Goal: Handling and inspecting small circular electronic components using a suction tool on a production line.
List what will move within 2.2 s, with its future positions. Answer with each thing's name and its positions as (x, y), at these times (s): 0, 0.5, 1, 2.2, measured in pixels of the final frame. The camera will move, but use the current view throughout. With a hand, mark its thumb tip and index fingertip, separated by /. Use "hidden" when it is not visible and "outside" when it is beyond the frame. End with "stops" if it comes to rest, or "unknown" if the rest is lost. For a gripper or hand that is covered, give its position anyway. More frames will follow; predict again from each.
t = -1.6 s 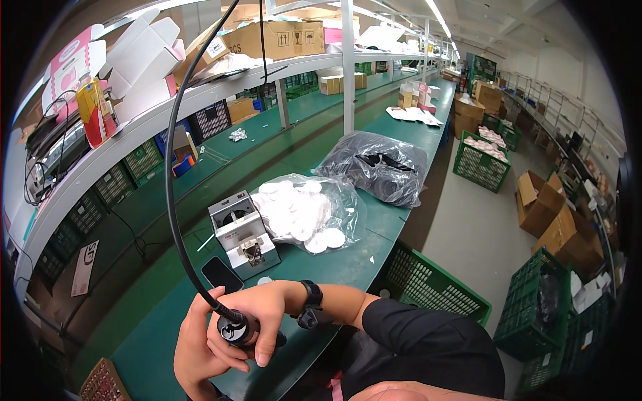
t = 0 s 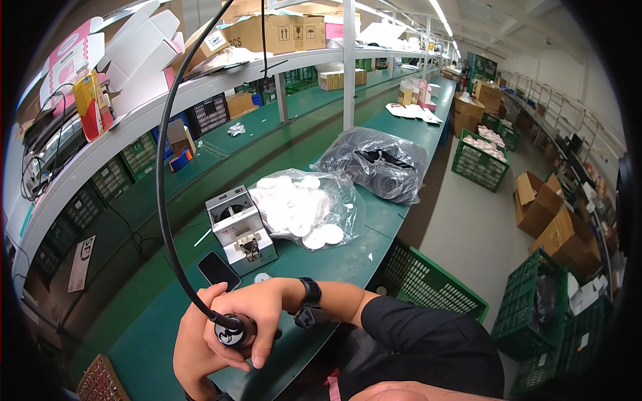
black corded electric screwdriver: (236, 333) (236, 333) (237, 334) (255, 253)
right hand: (267, 371)/(245, 359) (266, 371)/(247, 359) (267, 370)/(248, 360) (246, 290)/(239, 268)

